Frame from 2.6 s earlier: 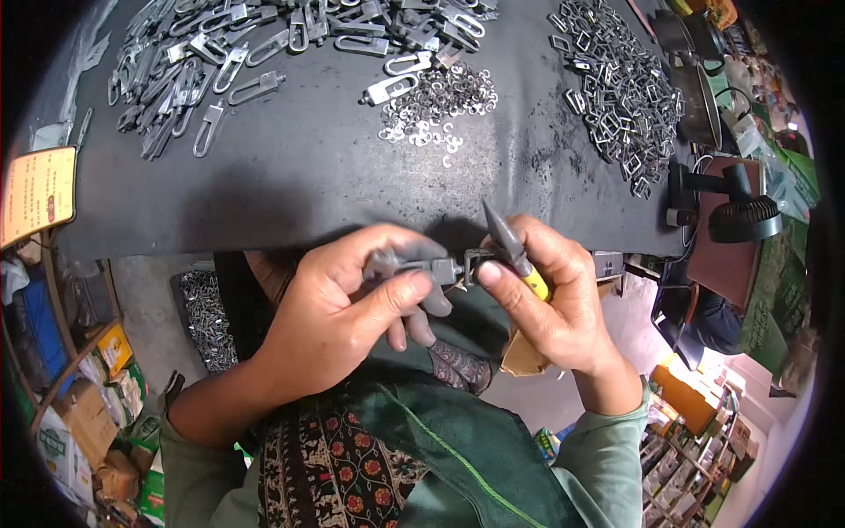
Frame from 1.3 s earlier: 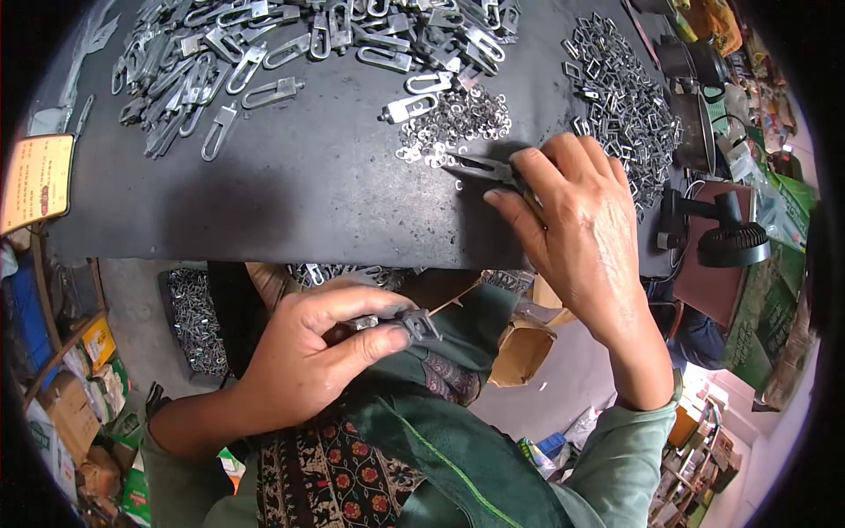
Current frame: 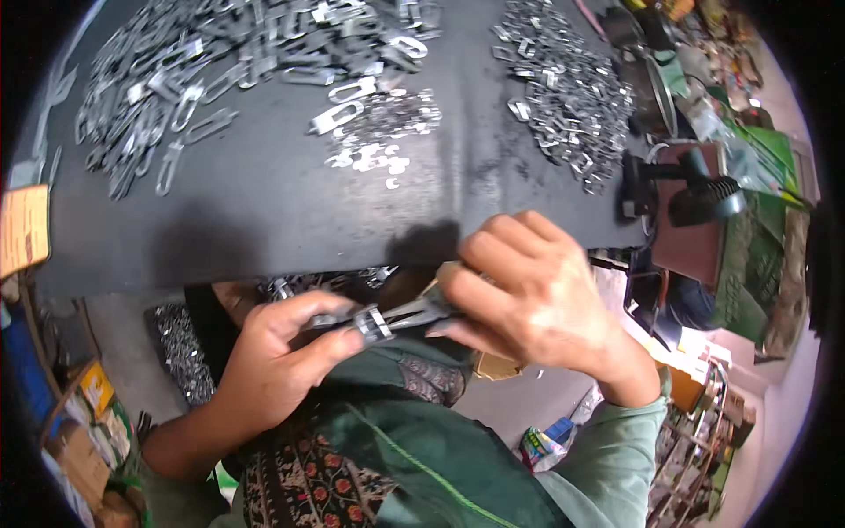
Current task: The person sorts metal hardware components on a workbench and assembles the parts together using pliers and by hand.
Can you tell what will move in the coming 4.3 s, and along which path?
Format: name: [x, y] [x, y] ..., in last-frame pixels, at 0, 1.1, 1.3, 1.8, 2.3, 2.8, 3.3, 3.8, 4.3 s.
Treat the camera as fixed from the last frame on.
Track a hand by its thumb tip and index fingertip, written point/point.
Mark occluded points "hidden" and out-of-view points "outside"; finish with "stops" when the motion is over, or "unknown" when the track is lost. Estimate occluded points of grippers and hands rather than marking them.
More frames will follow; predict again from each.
yellow-handled needle-nose pliers: [436, 308] [472, 234] [474, 263] [450, 291] [444, 149] [443, 140] [452, 137] [449, 176] [439, 258]
slotted metal zipper pull: hidden [388, 284] [391, 291] [396, 311] [359, 342] [354, 334] [353, 320] [336, 289] [345, 280]
rectangular metal buckle ring: hidden [426, 264] [428, 275] [419, 303] [391, 353] [386, 341] [385, 324] [368, 289] [377, 278]
small metal C-clip: hidden hidden hidden hidden hidden hidden [403, 154] [392, 193] [375, 279]
left hand: [354, 340]/[361, 321] [382, 289]/[393, 270] [386, 295]/[401, 283] [383, 316]/[390, 295] [369, 360]/[385, 343] [373, 354]/[375, 334] [373, 335]/[375, 314] [353, 302]/[355, 278] [359, 293]/[367, 276]
right hand: [455, 322]/[471, 291] [441, 272]/[451, 264] [436, 283]/[449, 270] [426, 317]/[437, 304] [462, 167]/[460, 128] [463, 151]/[457, 117] [473, 152]/[470, 116] [472, 197]/[471, 143] [441, 278]/[456, 228]

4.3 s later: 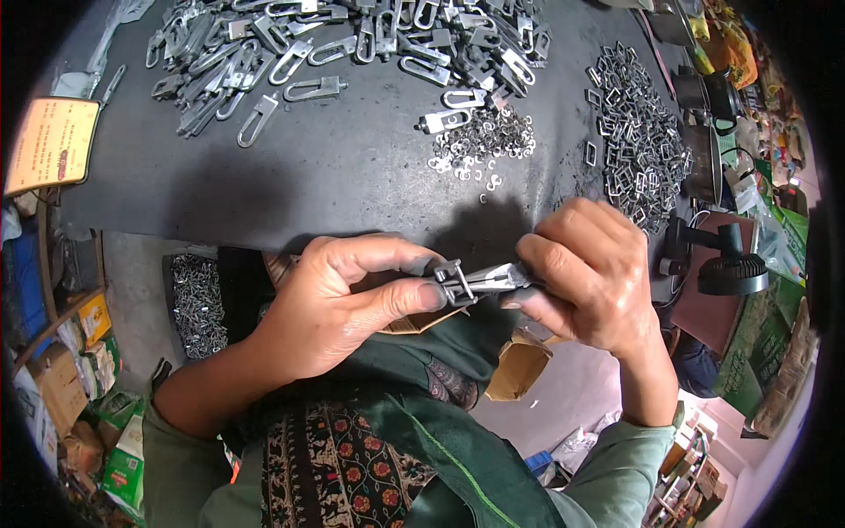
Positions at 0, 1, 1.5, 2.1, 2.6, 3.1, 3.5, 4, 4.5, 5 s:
yellow-handled needle-nose pliers: [512, 277] [515, 212] [511, 216] [513, 205] [499, 278] [486, 339] [501, 305] [597, 163] [574, 217] [506, 283]
slotted metal zipper pull: [422, 279] [382, 256] [398, 314] [394, 311] [395, 283] [398, 337] hidden hidden hidden hidden
slotted metal zipper pull: [314, 88] [314, 88] [314, 88] [314, 88] [314, 88] [314, 88] hidden hidden hidden [393, 278]
rectangular metal buckle ring: [454, 284] [415, 265] [431, 319] [427, 315] [428, 290] [426, 345] hidden hidden hidden hidden
small metal C-clip: [448, 284] [455, 196] [456, 201] [457, 194] [429, 290] hidden hidden hidden hidden hidden
left hand: [436, 294]/[442, 279] [393, 280]/[396, 258] [414, 330]/[413, 310] [406, 330]/[407, 301] [407, 299]/[421, 285] [387, 330]/[390, 297] [301, 95]/[292, 48] [288, 119]/[295, 62] [281, 106]/[306, 68] [405, 295]/[425, 270]
right hand: [509, 296]/[535, 253] [520, 241]/[544, 227] [518, 238]/[537, 208] [520, 231]/[538, 196] [503, 309]/[533, 246] [490, 350]/[513, 314] [506, 323]/[529, 301] [601, 173]/[615, 177] [581, 237]/[594, 228] [474, 308]/[480, 304]

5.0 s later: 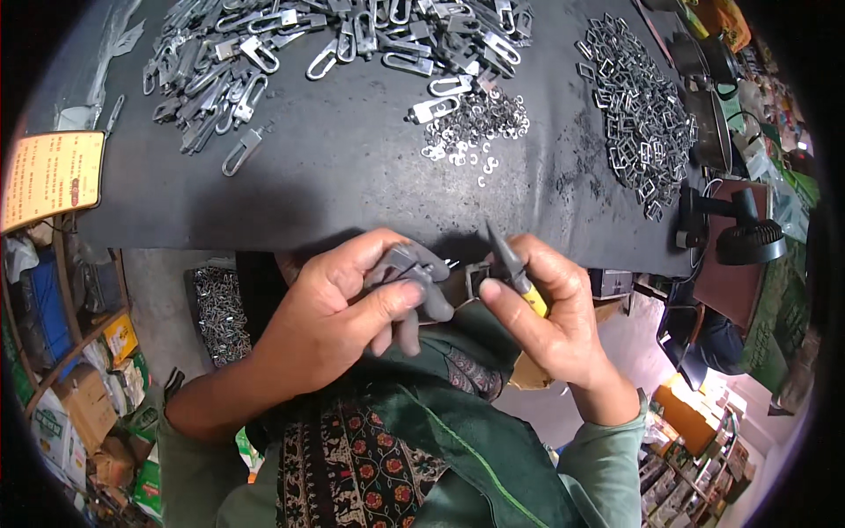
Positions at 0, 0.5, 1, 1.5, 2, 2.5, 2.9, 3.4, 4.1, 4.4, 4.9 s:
yellow-handled needle-nose pliers: [512, 265] [503, 269] [532, 195] [527, 170] [520, 264] [520, 295] [630, 184] [599, 208] [513, 276] [537, 214] [535, 186]
slotted metal zipper pull: [399, 268] [425, 281] [414, 274] [407, 287] [409, 276] [423, 288] hidden hidden hidden hidden hidden
slotted metal zipper pull: hidden hidden hidden hidden hidden hidden [360, 288] [445, 294] [459, 304] [425, 314] [430, 334]
rectangular metal buckle ring: [478, 279] [467, 280] [451, 269] [447, 287] [450, 282] [463, 300] hidden hidden hidden hidden hidden
rectangular metal buckle ring: hidden hidden hidden hidden hidden hidden hidden [575, 207] [487, 297] [458, 309] [462, 340]
small metal C-clip: hidden hidden hidden [475, 163] [449, 280] hidden hidden hidden hidden hidden hidden
left hand: [410, 284]/[429, 258] [431, 292]/[442, 294] [429, 295]/[446, 265] [432, 299]/[436, 285] [428, 291]/[441, 276] [442, 310]/[445, 294] [365, 288]/[378, 266] [445, 300]/[459, 281] [445, 311]/[452, 298] [421, 329]/[442, 305] [438, 356]/[448, 330]
right hand: [482, 292]/[487, 288] [479, 291]/[486, 284] [528, 225]/[552, 190] [536, 195]/[557, 173] [525, 300]/[551, 232] [531, 317]/[556, 276] [622, 196]/[640, 207] [582, 224]/[597, 223] [484, 311]/[491, 306] [537, 247]/[558, 206] [547, 210]/[556, 176]

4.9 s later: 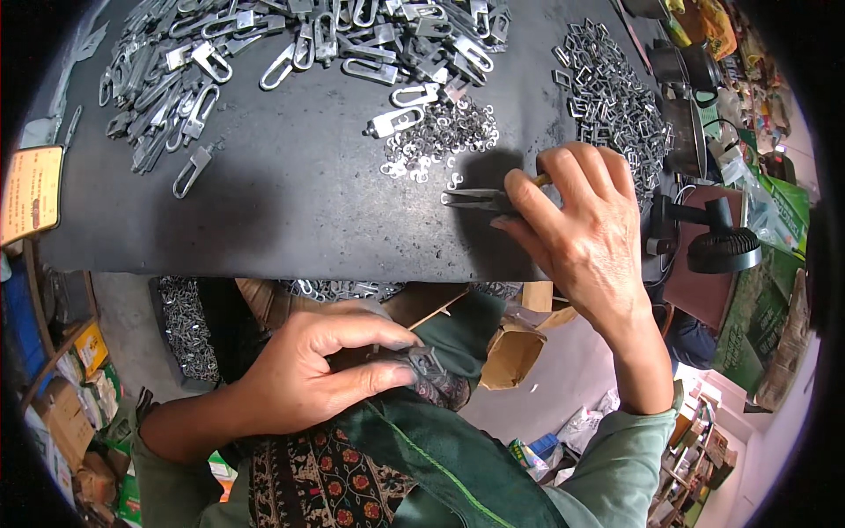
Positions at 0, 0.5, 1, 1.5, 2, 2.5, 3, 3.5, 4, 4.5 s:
yellow-handled needle-nose pliers: [503, 201] [482, 289] [472, 297] [495, 318] [469, 315] [474, 310] [606, 195] [595, 177] [512, 269] [500, 313]
slotted metal zipper pull: [392, 358] [378, 305] [379, 310] [394, 324] [375, 320] [409, 310] hidden hidden hidden hidden
slotted metal zipper pull: [191, 172] [191, 172] [191, 172] [191, 172] [191, 172] [191, 172] [191, 172] [177, 187] [388, 298] [404, 328]
rectangular metal buckle ring: [425, 363] [412, 309] [412, 315] [431, 329] [407, 327] [435, 311] hidden hidden hidden hidden
rectangular metal buckle ring: hidden hidden hidden hidden hidden hidden hidden hidden [451, 284] [453, 318]
small metal C-clip: [446, 198] [409, 305] [407, 316] hidden hidden hidden hidden hidden hidden hidden
left hand: [402, 381]/[411, 353] [393, 328]/[399, 309] [401, 331]/[411, 308] [403, 348]/[412, 323] [388, 339]/[396, 316] [196, 164]/[199, 97] [162, 138]/[164, 115] [182, 191]/[173, 164] [397, 315]/[404, 291] [421, 344]/[431, 344]
right hand: [515, 225]/[526, 191] [484, 305]/[501, 257] [480, 320]/[494, 268] [501, 330]/[506, 284] [486, 340]/[500, 286] [483, 331]/[497, 301] [592, 199]/[610, 206] [589, 185]/[603, 190] [463, 292]/[469, 275] [459, 323]/[474, 314]

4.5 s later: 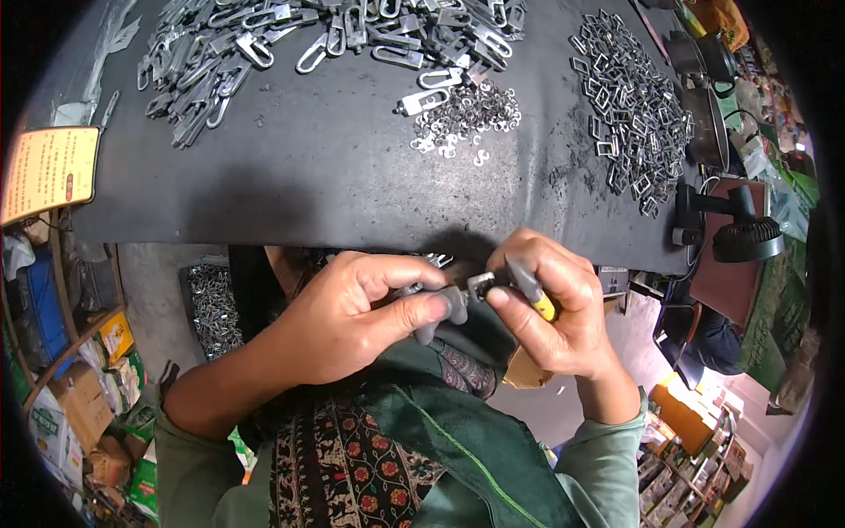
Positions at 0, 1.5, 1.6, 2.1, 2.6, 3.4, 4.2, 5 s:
yellow-handled needle-nose pliers: [527, 282] [518, 194] [512, 192] [499, 189] [504, 259] [518, 293] [610, 150] [532, 285]
slotted metal zipper pull: [433, 296] [415, 313] [415, 312] [403, 301] [397, 277] [427, 288] hidden hidden
slotted metal zipper pull: hidden hidden hidden hidden hidden hidden [366, 277] [448, 293]
rectangular metal buckle ring: [481, 286] [447, 317] [447, 317] [438, 304] [432, 283] [460, 298] hidden hidden
small metal C-clip: hidden [443, 176] [443, 176] [445, 179] [430, 275] hidden hidden hidden
left hand: [449, 311]/[459, 314] [429, 325]/[439, 311] [430, 327]/[438, 312] [419, 316]/[424, 295] [409, 291]/[425, 278] [441, 297]/[449, 287] [370, 282]/[384, 273] [454, 296]/[463, 291]
right hand: [487, 292]/[501, 282] [525, 222]/[539, 179] [520, 221]/[531, 177] [511, 214]/[527, 185] [510, 291]/[535, 224] [531, 314]/[546, 276] [614, 163]/[624, 155] [496, 295]/[507, 284]

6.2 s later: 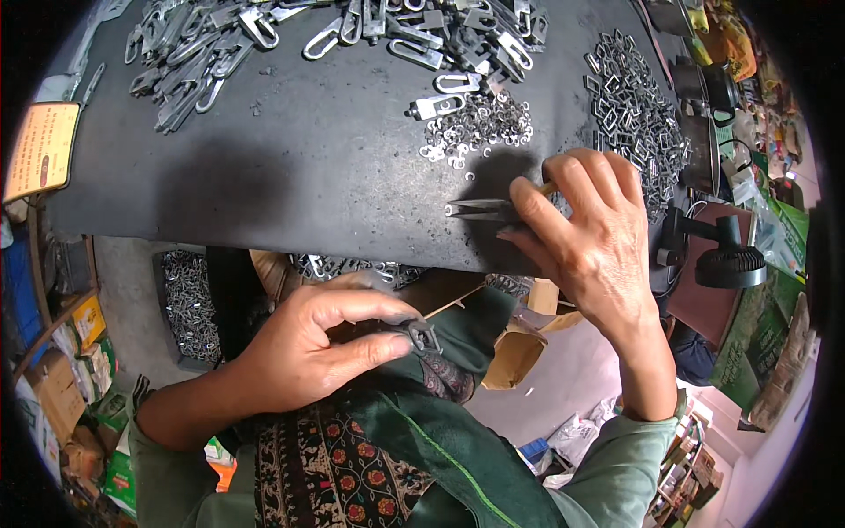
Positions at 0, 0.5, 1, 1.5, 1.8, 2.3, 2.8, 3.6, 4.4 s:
yellow-handled needle-nose pliers: [510, 210] [498, 278] [497, 286] [481, 320] [521, 294] [609, 189] [609, 189] [515, 282] [513, 185]
slotted metal zipper pull: [392, 330] [393, 303] [395, 296] [398, 320] [482, 284] hidden hidden hidden hidden
slotted metal zipper pull: hidden hidden hidden hidden hidden [227, 135] [410, 296] [456, 304] [391, 325]
rectangular metal buckle ring: [424, 338] [428, 308] [431, 299] [428, 319] [505, 290] hidden hidden hidden hidden
rectangular metal buckle ring: hidden hidden hidden hidden hidden hidden hidden [482, 295] [424, 333]
small metal C-clip: [449, 210] [431, 291] [430, 297] hidden hidden hidden hidden hidden hidden
left hand: [404, 344]/[416, 326] [408, 320]/[420, 300] [411, 311]/[424, 288] [357, 115]/[345, 69] [317, 37]/[307, 2] [221, 122]/[227, 86] [423, 311]/[426, 300] [450, 306]/[449, 286] [403, 344]/[420, 320]
right hand: [521, 234]/[530, 196] [513, 296]/[529, 249] [498, 311]/[522, 255] [483, 341]/[504, 304] [518, 312]/[538, 289] [598, 194]/[615, 219] [611, 206]/[621, 213] [484, 311]/[497, 302] [513, 213]/[541, 180]

